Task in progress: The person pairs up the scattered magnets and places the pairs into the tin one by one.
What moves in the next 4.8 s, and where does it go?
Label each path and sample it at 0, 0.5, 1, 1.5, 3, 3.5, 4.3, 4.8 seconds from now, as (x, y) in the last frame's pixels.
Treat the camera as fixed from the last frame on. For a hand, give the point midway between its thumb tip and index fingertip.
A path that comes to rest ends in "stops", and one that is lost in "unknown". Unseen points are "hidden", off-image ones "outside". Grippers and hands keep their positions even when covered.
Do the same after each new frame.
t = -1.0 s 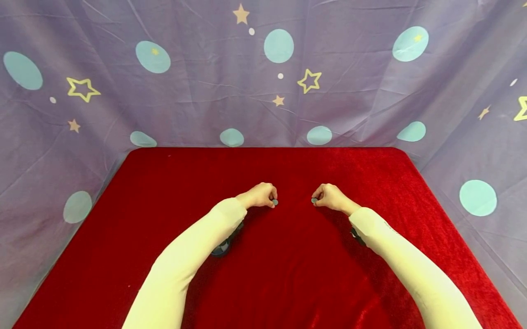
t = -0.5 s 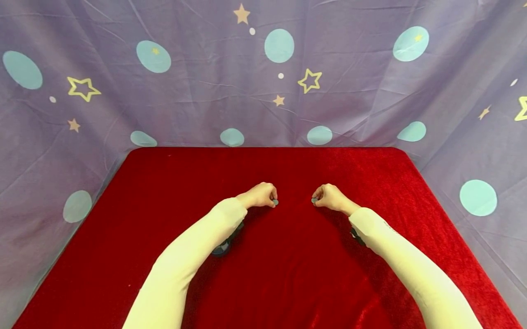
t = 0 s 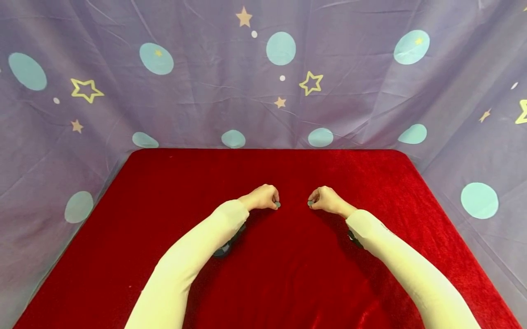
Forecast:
small round gray magnet: (310, 203) (301, 204) (296, 206) (291, 207) (290, 208) stops
left hand: (272, 206) (275, 207) (277, 208) (279, 208) (257, 204) (238, 216) (216, 231) (210, 237)
right hand: (305, 205) (296, 206) (290, 207) (285, 208) (283, 207) (280, 208) stops

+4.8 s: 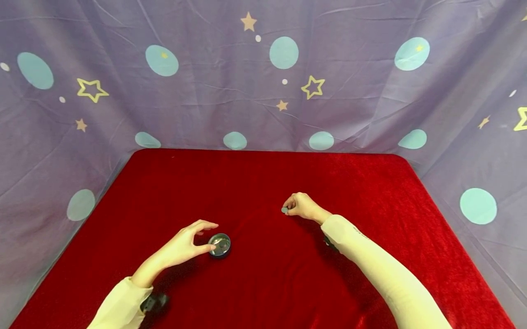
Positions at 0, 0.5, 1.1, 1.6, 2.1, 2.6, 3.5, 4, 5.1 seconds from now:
small round gray magnet: (284, 209) (285, 209) (286, 210) (282, 214) (272, 220) (261, 224) (240, 235) (228, 239) (220, 241)
small round gray magnet: (287, 211) (288, 211) (289, 212) (285, 217) (276, 222) (264, 227) (243, 238) (232, 242) hidden
right hand: (279, 211) (279, 211) (280, 212) (277, 215) (266, 221) (256, 226) (234, 236) (223, 241) (214, 243)

